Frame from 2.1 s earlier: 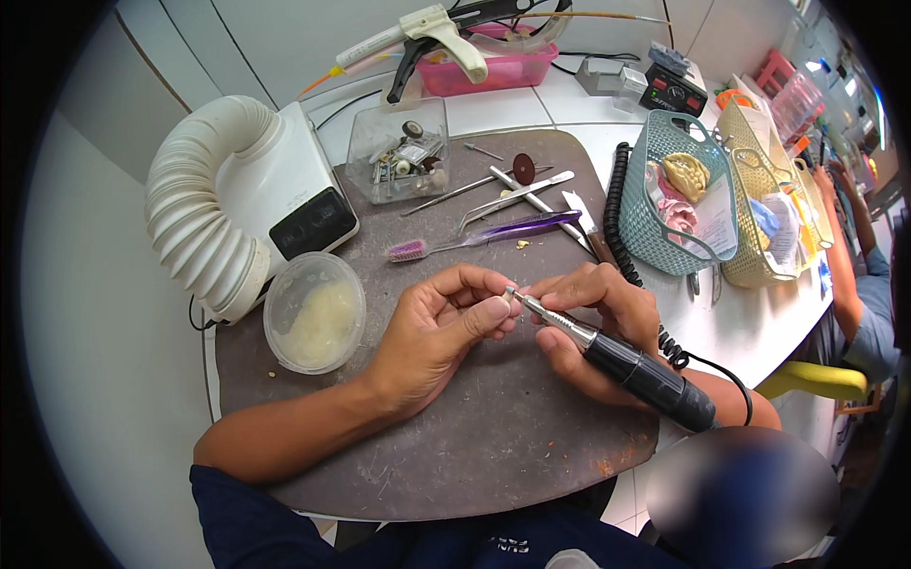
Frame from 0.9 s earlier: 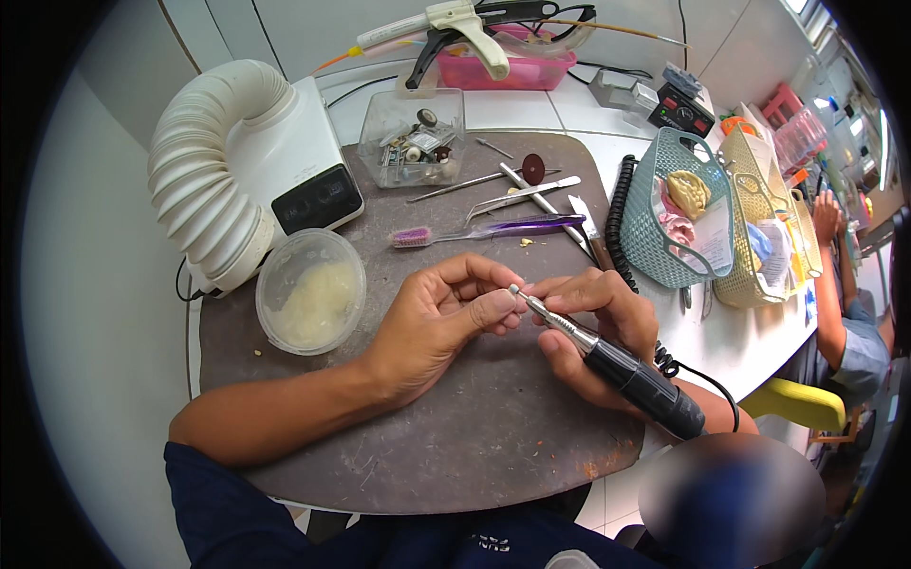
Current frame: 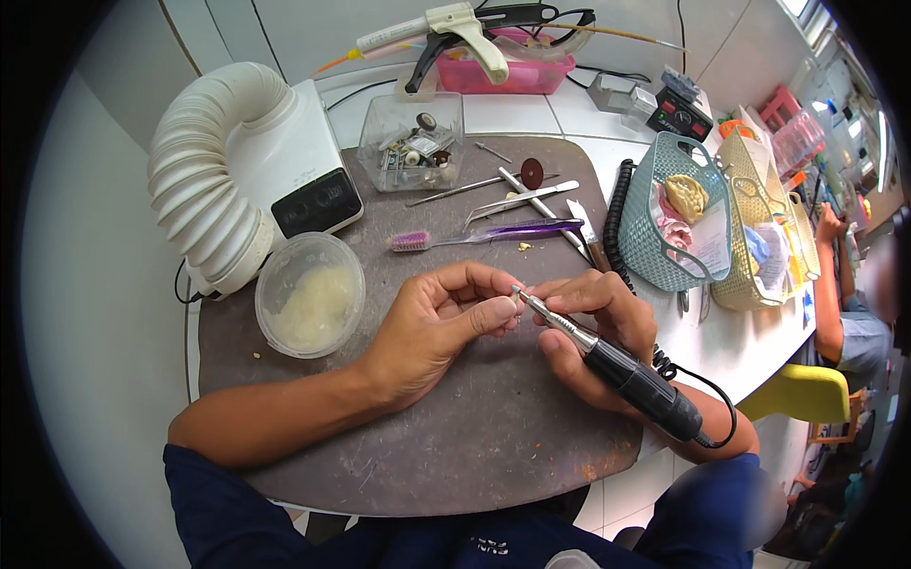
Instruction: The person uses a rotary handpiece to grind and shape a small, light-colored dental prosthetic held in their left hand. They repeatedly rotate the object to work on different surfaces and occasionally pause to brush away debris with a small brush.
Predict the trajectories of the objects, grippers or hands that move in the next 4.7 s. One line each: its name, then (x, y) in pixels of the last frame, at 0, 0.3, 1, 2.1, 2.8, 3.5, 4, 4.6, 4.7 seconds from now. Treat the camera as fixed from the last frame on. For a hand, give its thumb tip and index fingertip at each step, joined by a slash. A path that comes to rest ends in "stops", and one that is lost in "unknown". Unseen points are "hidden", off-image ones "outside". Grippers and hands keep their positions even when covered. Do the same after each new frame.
black and silver rotary handpiece: (622, 374) (623, 376) (619, 376) (578, 327) (589, 330) (603, 339) (609, 337) (622, 374) (619, 370)
small light-colored dental prosthetic: (515, 297) (513, 297) (509, 297) hidden (498, 299) (498, 308) (500, 302) (511, 297) (512, 298)
left hand: (511, 309)/(515, 291) (511, 309)/(515, 291) (505, 308)/(509, 290) (488, 324)/(482, 307) (494, 311)/(488, 293) (498, 318)/(494, 300) (500, 315)/(508, 290) (502, 299)/(520, 283) (503, 300)/(519, 282)
right hand: (544, 341)/(555, 308) (543, 342)/(556, 308) (543, 338)/(554, 308) (516, 326)/(515, 278) (519, 313)/(517, 281) (535, 295)/(539, 270) (545, 284)/(542, 264) (547, 331)/(545, 304) (544, 330)/(543, 303)

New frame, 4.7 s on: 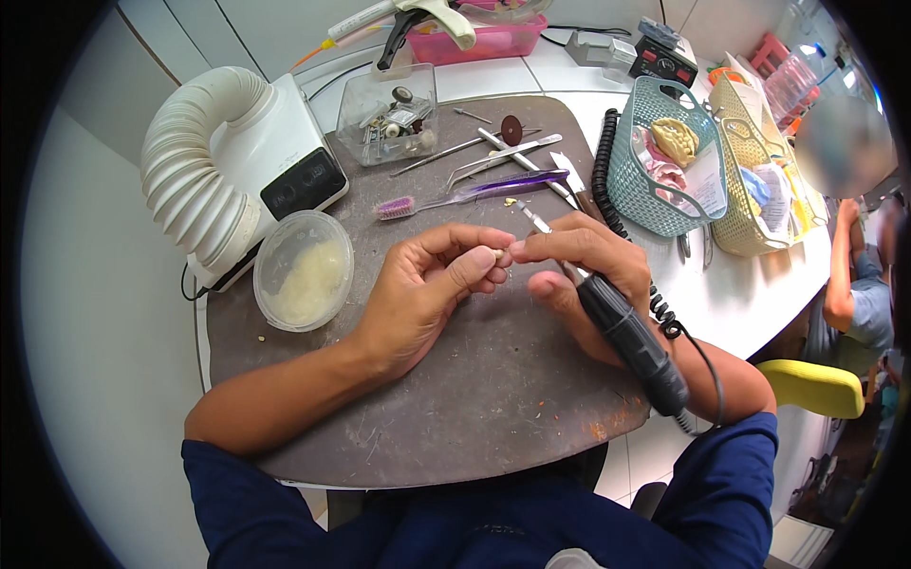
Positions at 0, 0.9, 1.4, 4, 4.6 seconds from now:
black and silver rotary handpiece: (615, 319) (625, 255) (624, 257) (626, 297) (612, 311)
small light-colored dental prosthetic: (498, 253) hidden hidden (495, 224) (494, 229)
left hand: (488, 256)/(505, 238) (507, 429)/(508, 401) outside (489, 228)/(498, 212) (492, 237)/(500, 216)
right hand: (533, 282)/(526, 253) (551, 207)/(553, 195) (546, 204)/(546, 193) (547, 244)/(549, 211) (532, 264)/(549, 236)

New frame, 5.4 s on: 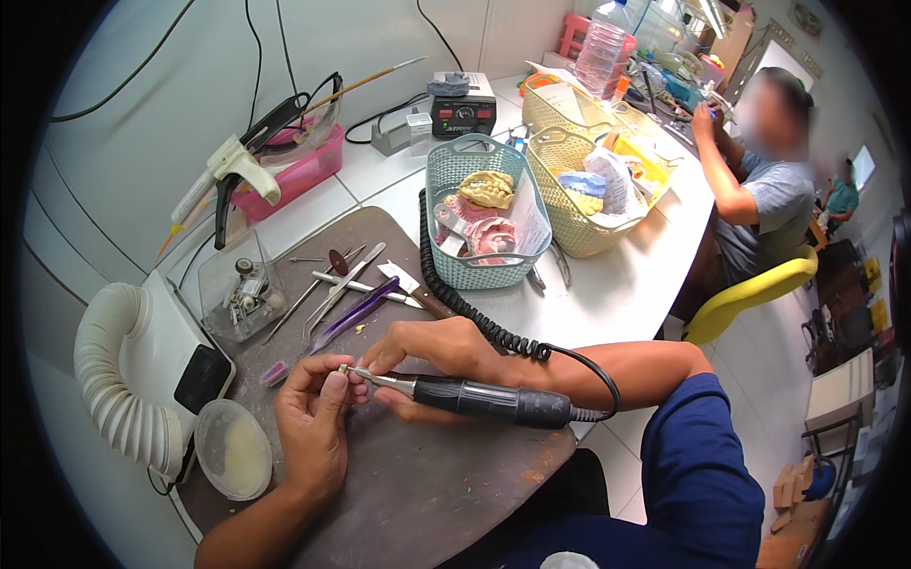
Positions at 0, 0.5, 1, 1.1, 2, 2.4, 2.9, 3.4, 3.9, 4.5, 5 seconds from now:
black and silver rotary handpiece: (464, 398) (468, 392) (465, 386) (469, 386) (482, 381) (479, 384) (482, 392) (481, 388) (476, 389) (457, 380) (440, 374)
left hand: (340, 373)/(346, 359) (343, 372)/(345, 357) (345, 372)/(349, 359) (350, 371)/(354, 358) (353, 369)/(362, 349) (353, 370)/(362, 353) (351, 370)/(362, 357) unknown
right hand: (388, 393)/(381, 368) (390, 391)/(385, 362) (391, 389)/(383, 360) (392, 390)/(386, 359) (400, 378)/(393, 349) (399, 384)/(391, 356) (398, 387)/(389, 359) (398, 387)/(390, 357) (393, 389)/(382, 360) (376, 379)/(374, 343) (372, 376)/(373, 337)

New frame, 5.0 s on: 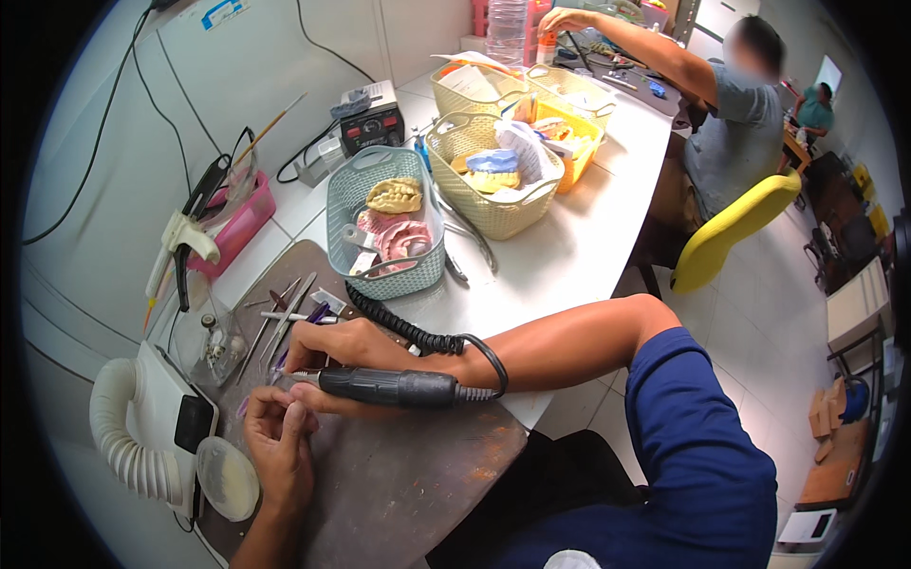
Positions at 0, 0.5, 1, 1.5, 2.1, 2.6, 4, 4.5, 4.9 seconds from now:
black and silver rotary handpiece: (367, 385) (382, 366) (372, 370) (357, 369) (385, 389) (445, 426) (453, 398) (454, 397) (465, 401)
left hand: (296, 406)/(292, 402) (299, 395)/(296, 381) (304, 391)/(299, 380) (297, 388)/(296, 378) (301, 371)/(308, 360) (313, 364)/(323, 352) (327, 363)/(326, 353) (341, 374)/(341, 364) (355, 384)/(356, 375)
right hand: (305, 396)/(302, 362) (304, 367)/(304, 359) (309, 385)/(309, 370) (298, 385)/(303, 364) (297, 376)/(298, 357) (361, 422)/(354, 410) (374, 401)/(363, 381) (376, 391)/(384, 385) (386, 384)/(389, 380)

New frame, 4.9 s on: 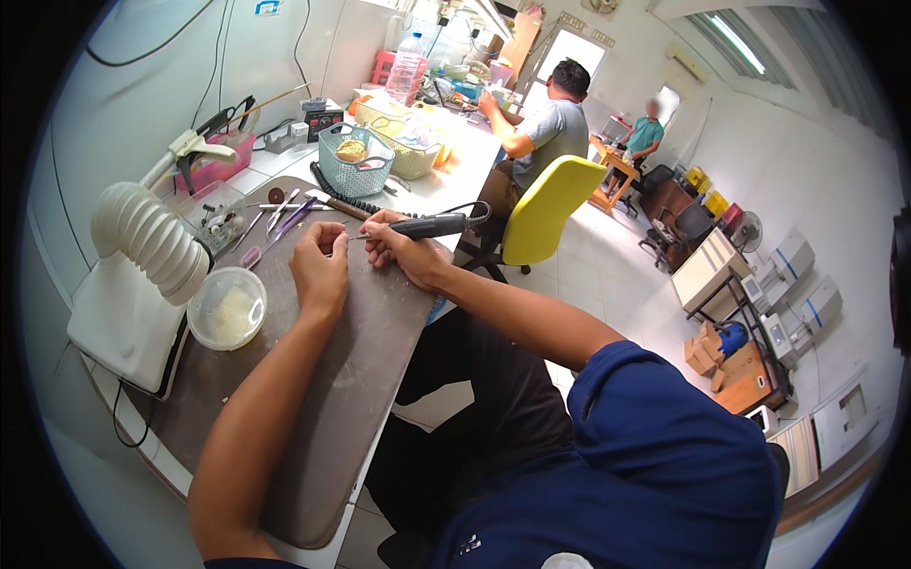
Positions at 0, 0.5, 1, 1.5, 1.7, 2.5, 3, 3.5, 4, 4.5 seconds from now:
black and silver rotary handpiece: (419, 228) (418, 230) (402, 246) (424, 264) (416, 270) (414, 257) (406, 272) (466, 236) (532, 241) (467, 223)
small light-colored dental prosthetic: hidden hidden hidden (321, 266) (321, 262) (327, 268) (333, 264) (333, 266) (346, 269) (336, 269)
left hand: (342, 237)/(341, 233) (347, 237)/(344, 234) (325, 239)/(321, 234) (322, 269)/(317, 264) (323, 264)/(316, 261) (330, 269)/(322, 263) (339, 266)/(329, 265) (335, 267)/(329, 264) (349, 270)/(342, 267) (338, 270)/(333, 268)
right hand: (370, 224)/(365, 233) (368, 224)/(361, 252) (356, 239)/(347, 265) (386, 259)/(371, 268) (381, 265)/(366, 273) (371, 239)/(361, 232) (364, 259)/(359, 246) (436, 235)/(418, 247) (563, 282)/(535, 250) (433, 218)/(413, 228)

